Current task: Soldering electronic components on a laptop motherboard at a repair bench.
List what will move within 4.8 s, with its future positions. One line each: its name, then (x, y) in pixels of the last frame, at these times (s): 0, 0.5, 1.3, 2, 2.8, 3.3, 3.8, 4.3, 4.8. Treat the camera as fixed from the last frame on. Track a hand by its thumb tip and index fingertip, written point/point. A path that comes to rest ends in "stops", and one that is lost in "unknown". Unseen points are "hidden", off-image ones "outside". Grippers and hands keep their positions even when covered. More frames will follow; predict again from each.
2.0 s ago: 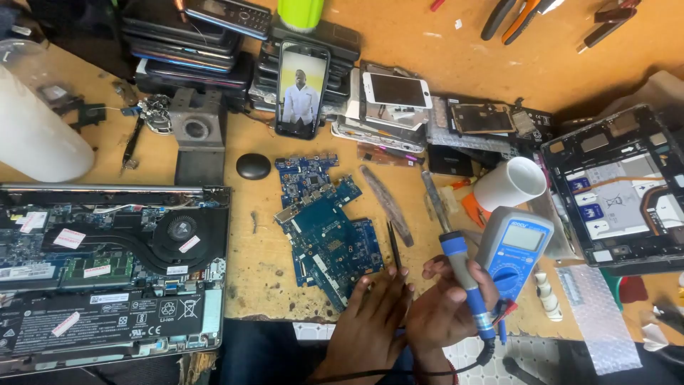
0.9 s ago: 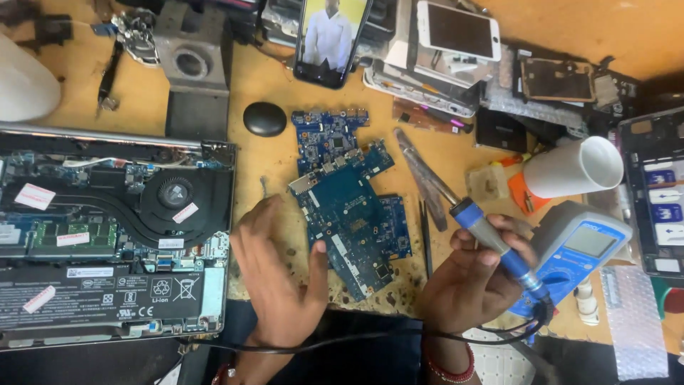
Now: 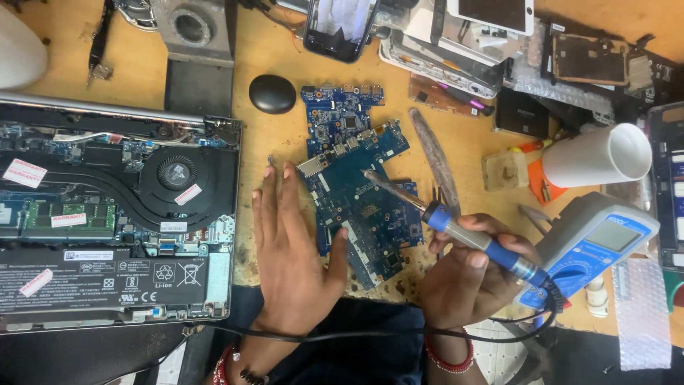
blue and grey soldering iron: (441, 219) (436, 233) (420, 244) (416, 240) stops
left hand: (342, 228)/(290, 170) (345, 226)/(293, 169) (344, 228)/(297, 170) (343, 228)/(296, 170) (343, 228)/(296, 170) (325, 226)/(296, 169) (318, 227)/(295, 171) stops
right hand: (479, 253)/(504, 245) (462, 266)/(490, 260) (451, 271)/(477, 261) (447, 265)/(474, 258) stops

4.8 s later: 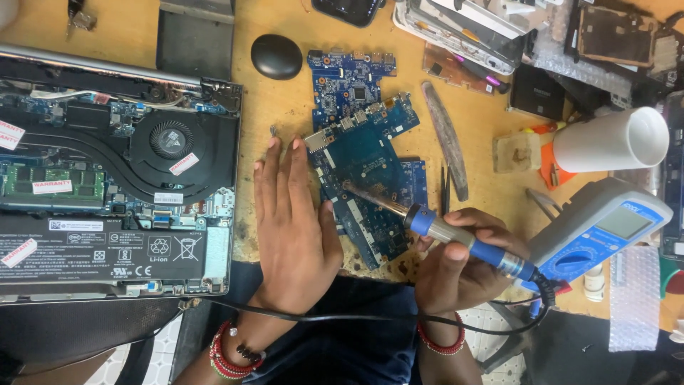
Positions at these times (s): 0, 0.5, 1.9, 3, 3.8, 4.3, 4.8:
blue and grey soldering iron: (424, 221) (424, 220) (463, 223) (492, 208) (624, 289) (652, 300) (643, 302)
long tapered grey sharpening stone: (447, 139) (447, 139) (447, 139) (447, 139) (447, 139) (452, 145) (515, 46)
left hand: (322, 203)/(299, 143) (322, 204)/(298, 142) (332, 204)/(298, 144) (347, 206)/(307, 149) outside (451, 128)/(478, 125) (478, 108)/(500, 103)
right hand: (458, 247)/(484, 239) (459, 247)/(484, 239) (486, 251)/(494, 256) (527, 240)/(518, 241) (652, 344)/(627, 328) (672, 350)/(657, 336) (654, 360)/(650, 344)

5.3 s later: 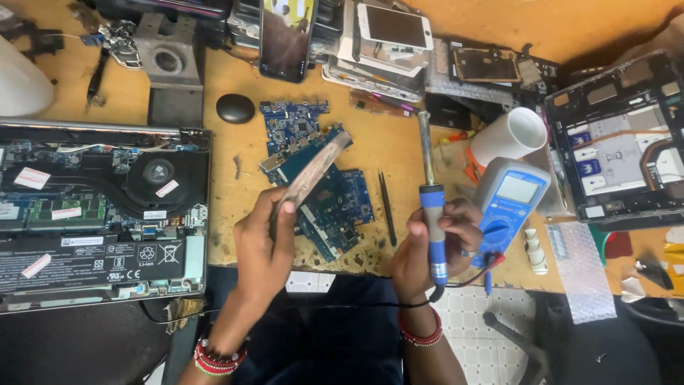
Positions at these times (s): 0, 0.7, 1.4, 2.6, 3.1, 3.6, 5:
blue and grey soldering iron: (432, 199) (368, 214) (360, 216) stops
long tapered grey sharpening stone: (313, 173) (296, 174) stops
left hand: (287, 204)/(301, 198) (262, 196)/(280, 196) (259, 197)/(278, 197) stops
right hand: (421, 220)/(445, 223) (375, 234)/(387, 227) (366, 233)/(376, 228) (371, 225)/(383, 225) (374, 220)/(384, 224) stops

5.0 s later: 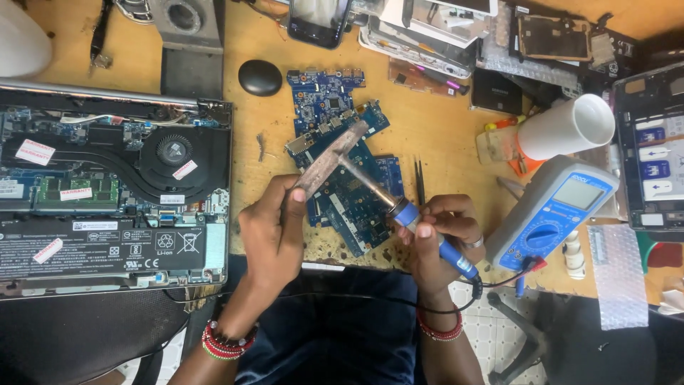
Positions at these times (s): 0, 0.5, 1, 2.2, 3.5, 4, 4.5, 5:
blue and grey soldering iron: (407, 215) (405, 221) (403, 225) (395, 222) (396, 223) (398, 220) (403, 221) (403, 209)
right hand: (424, 224)/(429, 230) (422, 226)/(427, 231) (419, 230)/(427, 235) (401, 238)/(414, 238) (404, 238)/(417, 238) (406, 235)/(418, 236) (416, 227)/(425, 229) (407, 225)/(418, 224)

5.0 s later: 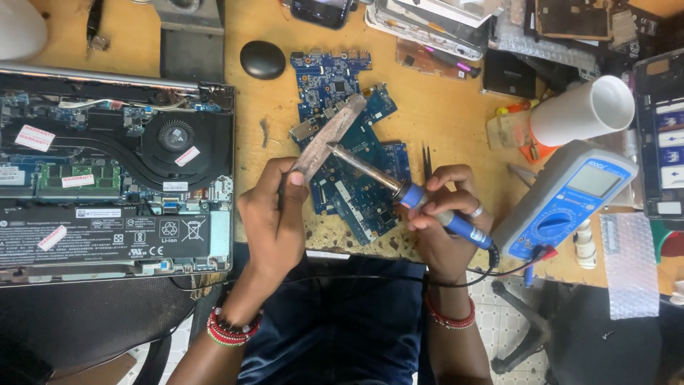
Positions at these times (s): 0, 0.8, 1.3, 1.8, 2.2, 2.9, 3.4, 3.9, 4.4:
blue and grey soldering iron: (413, 197) (437, 190) (424, 199) (426, 196) (422, 197) (403, 211) (410, 204) (405, 214) (423, 202)
long tapered grey sharpening stone: (325, 140) (341, 154) (338, 150) (338, 149) (332, 147) (327, 142) (328, 143) (329, 144) (338, 151)
right hand: (416, 213)/(428, 213) (458, 188)/(462, 193) (449, 191)/(455, 207) (450, 193)/(454, 205) (437, 203)/(447, 209) (404, 226)/(423, 229) (414, 220)/(430, 223) (415, 217)/(432, 221) (453, 189)/(460, 206)

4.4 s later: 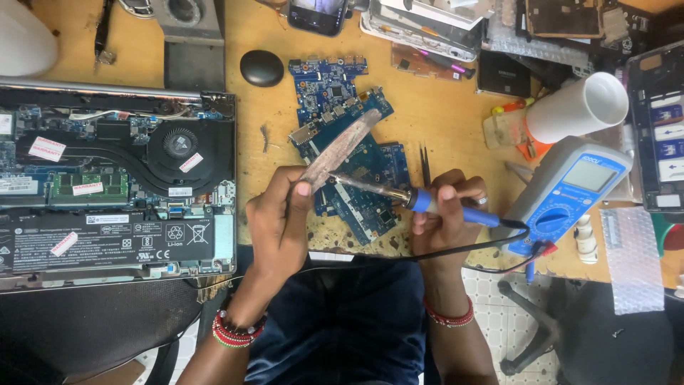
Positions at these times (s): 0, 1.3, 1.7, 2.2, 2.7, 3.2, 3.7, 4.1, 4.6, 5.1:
blue and grey soldering iron: (420, 200) (428, 195) (422, 193) (394, 213) (407, 200) (463, 195) (458, 184) (424, 193) (415, 194) (490, 185)
long tapered grey sharpening stone: (336, 152) (342, 153) (334, 150) (319, 142) (321, 143) (315, 139) (323, 142) (326, 140) (326, 144) (272, 123)
left hand: (300, 184)/(321, 186) (304, 186)/(323, 188) (299, 183)/(318, 184) (287, 177)/(310, 181) (289, 177)/(311, 179) (284, 176)/(306, 176) (287, 178)/(308, 180) (292, 178)/(313, 177) (291, 183)/(314, 183) (278, 179)/(267, 148)
right hand: (448, 186)/(456, 202) (450, 176)/(460, 202) (440, 194)/(455, 203) (393, 225)/(423, 230) (400, 218)/(424, 230) (462, 213)/(490, 206) (482, 193)/(481, 180) (454, 195)/(458, 192) (445, 191)/(449, 194) (496, 210)/(514, 207)

